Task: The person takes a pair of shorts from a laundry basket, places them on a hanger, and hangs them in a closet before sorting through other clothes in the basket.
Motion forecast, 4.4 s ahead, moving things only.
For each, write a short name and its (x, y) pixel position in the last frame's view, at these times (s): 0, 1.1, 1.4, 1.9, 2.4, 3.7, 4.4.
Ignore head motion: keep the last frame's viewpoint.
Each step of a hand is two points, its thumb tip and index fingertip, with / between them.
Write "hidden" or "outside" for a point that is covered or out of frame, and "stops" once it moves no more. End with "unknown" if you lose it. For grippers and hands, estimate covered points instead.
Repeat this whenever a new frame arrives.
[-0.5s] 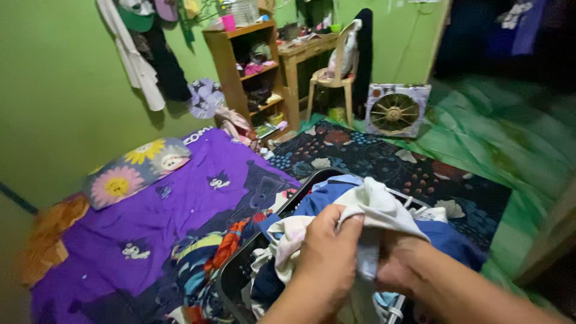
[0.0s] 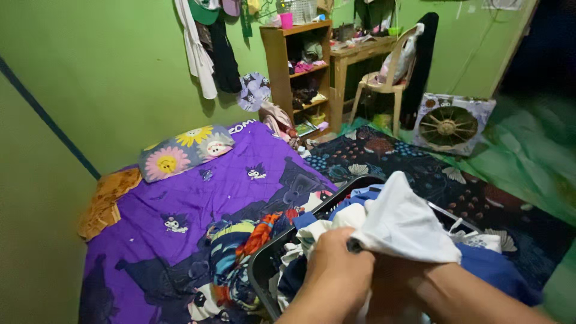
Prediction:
white pastel-patterned shorts: (389, 232) (380, 217) (389, 216) (413, 212) (427, 207) (358, 191) (314, 222)
left hand: (379, 256)/(376, 244) (364, 236)/(362, 218) (365, 213)/(372, 197) (383, 222)/(388, 217) (390, 232)/(381, 195) (325, 216)/(314, 215) (263, 268)/(235, 258)
right hand: (366, 232)/(359, 232) (360, 225)/(353, 230) (370, 214)/(361, 219) (392, 198)/(381, 207) (402, 175)/(389, 188) (349, 123)/(324, 153) (347, 195)/(334, 206)

